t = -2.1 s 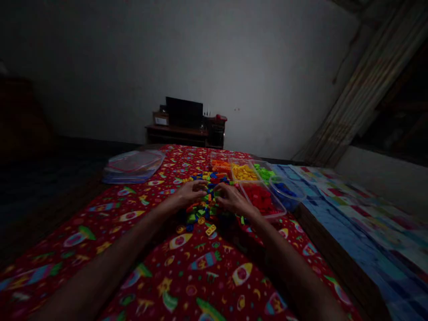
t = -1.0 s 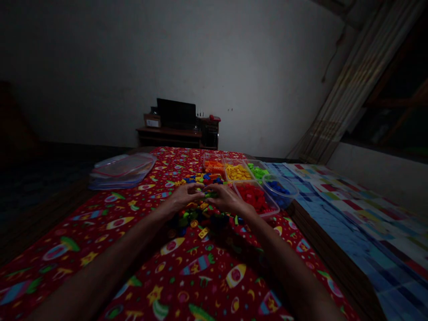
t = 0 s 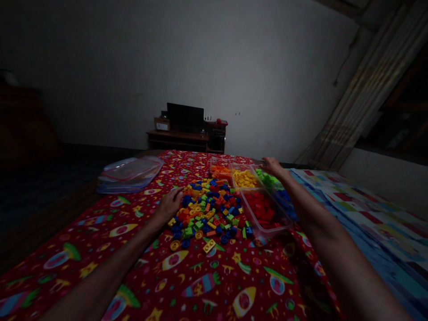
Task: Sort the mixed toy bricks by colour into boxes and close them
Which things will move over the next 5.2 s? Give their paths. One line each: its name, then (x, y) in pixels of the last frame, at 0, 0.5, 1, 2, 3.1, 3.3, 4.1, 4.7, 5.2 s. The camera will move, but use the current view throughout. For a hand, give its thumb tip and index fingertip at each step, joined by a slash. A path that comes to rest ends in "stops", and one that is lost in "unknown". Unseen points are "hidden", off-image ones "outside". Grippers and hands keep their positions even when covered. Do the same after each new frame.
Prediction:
pile of mixed toy bricks: (208, 212) (208, 212) (208, 212) (208, 212) (204, 217) (203, 220) (194, 226) stops
small orange toy brick: hidden hidden hidden hidden hidden hidden hidden (214, 186) (207, 192)
left hand: (182, 193)/(184, 190) (184, 196)/(189, 193) (195, 206)/(200, 200) (202, 202)/(200, 183) (208, 182)/(210, 181) (209, 188)/(211, 186) (194, 202)/(203, 187) (198, 195)/(197, 177) (203, 190)/(199, 177)
right hand: (260, 166)/(261, 162) (194, 199)/(190, 199) (218, 208)/(209, 208) (206, 207)/(203, 208) (221, 193)/(215, 188) (223, 196)/(217, 192) (218, 196)/(213, 194) (215, 191)/(212, 181) (206, 202)/(200, 194)

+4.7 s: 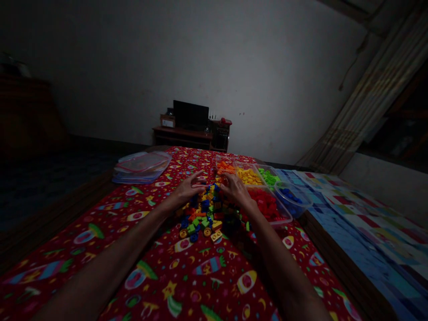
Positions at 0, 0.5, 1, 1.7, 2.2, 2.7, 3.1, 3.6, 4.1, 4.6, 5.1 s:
small orange toy brick: (220, 181) (214, 186) (229, 156) hidden hidden hidden hidden hidden hidden hidden hidden
orange toy bricks: hidden hidden hidden hidden hidden hidden (206, 194) (203, 196) (222, 174) (221, 165) hidden
left hand: (206, 188)/(204, 172) (210, 184)/(206, 172) (193, 174)/(197, 166) (186, 209)/(189, 210) (187, 210)/(189, 211) (188, 215)/(193, 215) (203, 199)/(206, 195) (210, 197)/(210, 187) (198, 176)/(198, 177) (193, 177)/(195, 177) (182, 200)/(185, 202)
right hand: (221, 185)/(219, 176) (213, 195)/(207, 187) (226, 155)/(227, 151) (200, 216)/(202, 217) (208, 210)/(205, 208) (213, 206)/(211, 206) (209, 199)/(205, 192) (204, 203)/(201, 192) (221, 177)/(222, 178) (222, 163)/(220, 164) (197, 208)/(199, 211)

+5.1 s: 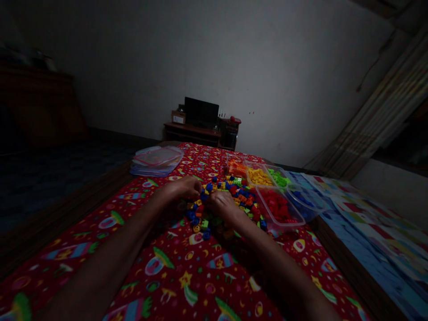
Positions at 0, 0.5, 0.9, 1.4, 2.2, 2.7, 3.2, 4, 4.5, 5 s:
small orange toy bricks: hidden hidden hidden hidden (219, 199) (234, 188) (239, 158) hidden hidden hidden
left hand: (196, 195)/(198, 197) (196, 197)/(201, 198) (199, 205)/(201, 207) (197, 213)/(199, 218) (224, 203)/(220, 191) (209, 188)/(210, 182) (194, 185)/(196, 179) (204, 198)/(211, 186) (204, 203)/(208, 189) (205, 196)/(204, 183)
right hand: (210, 204)/(211, 206) (211, 202)/(211, 203) (238, 200)/(238, 206) (234, 211)/(230, 210) (222, 207)/(217, 202) (236, 190)/(233, 188) (241, 155)/(239, 159) (223, 196)/(217, 193) (232, 198)/(223, 189) (222, 198)/(218, 202)

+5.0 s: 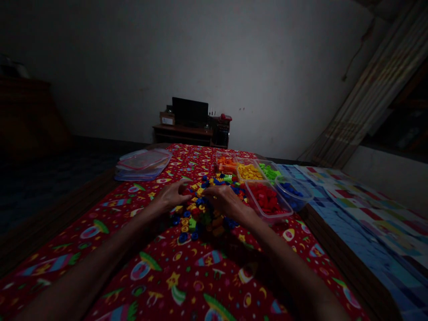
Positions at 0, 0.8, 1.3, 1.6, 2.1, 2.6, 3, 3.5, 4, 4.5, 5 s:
yellow toy brick: hidden hidden (249, 183) (247, 171) hidden hidden hidden hidden hidden hidden hidden
yellow toy brick: hidden hidden hidden hidden (224, 184) (243, 170) hidden hidden hidden hidden hidden
yellow toy bricks: hidden hidden hidden hidden hidden hidden hidden hidden (205, 192) (202, 191) (241, 169)
left hand: (193, 196)/(192, 183) (201, 191)/(200, 186) (203, 190)/(201, 189) (207, 190)/(205, 189) (206, 184)/(206, 186) (183, 215)/(188, 202) (191, 211)/(194, 205) (200, 202)/(196, 205) (206, 196)/(205, 196) (208, 194)/(205, 185) (196, 188)/(198, 188)
right hand: (209, 197)/(206, 201) (199, 201)/(195, 189) (252, 188)/(251, 184) (247, 173)/(245, 172) (226, 188)/(223, 187) (248, 176)/(245, 181) (221, 203)/(214, 201) (216, 202)/(219, 199) (216, 201)/(211, 200) (213, 202)/(202, 195) (242, 172)/(242, 174)

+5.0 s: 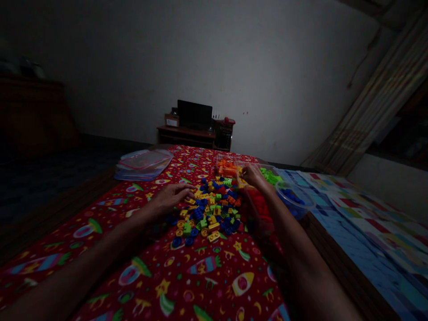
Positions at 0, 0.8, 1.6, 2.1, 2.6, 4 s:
pile of mixed toy bricks: (209, 211) (209, 211) (209, 211) (209, 211) (216, 206) (220, 208)
small yellow toy brick: hidden hidden (204, 199) (246, 169) hidden hidden
left hand: (194, 191)/(196, 191) (194, 212)/(198, 208) (205, 202)/(201, 207) (201, 201)/(199, 203) (192, 194)/(194, 194) (221, 191)/(228, 188)
right hand: (242, 176)/(242, 178) (219, 210)/(216, 209) (209, 207)/(206, 207) (251, 171)/(246, 168) (179, 256)/(172, 243) (238, 198)/(236, 198)

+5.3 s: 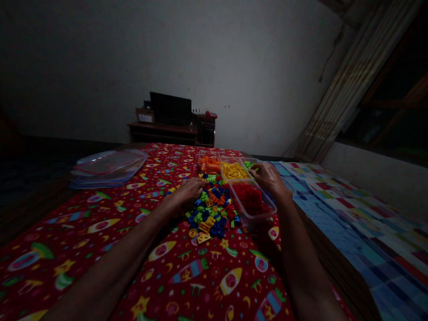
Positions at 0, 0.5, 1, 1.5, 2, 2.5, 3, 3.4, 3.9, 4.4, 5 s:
red toy brick: hidden hidden hidden (223, 187) (242, 179) hidden hidden hidden hidden hidden hidden
red toy brick: hidden hidden hidden hidden hidden hidden hidden (224, 186) (237, 182) hidden hidden
long orange toy brick: hidden hidden hidden hidden (214, 196) (214, 196) (214, 196) (214, 196) (208, 192) (203, 188) (203, 191)
left hand: (202, 188)/(209, 184) (201, 191)/(210, 183) (200, 190)/(206, 187) (205, 184)/(206, 187) (204, 183)/(207, 184) (201, 187)/(203, 185) (211, 187)/(212, 182) (218, 184)/(217, 178) (216, 202)/(220, 197) (199, 190)/(203, 185) (204, 188)/(205, 186)
right hand: (251, 171)/(251, 171) (225, 188)/(224, 193) (226, 205)/(223, 203) (224, 190)/(220, 184) (242, 183)/(239, 181) (232, 202)/(229, 202) (223, 199)/(218, 197) (222, 190)/(221, 188) (238, 183)/(237, 181) (216, 196)/(214, 194) (208, 200)/(206, 188)

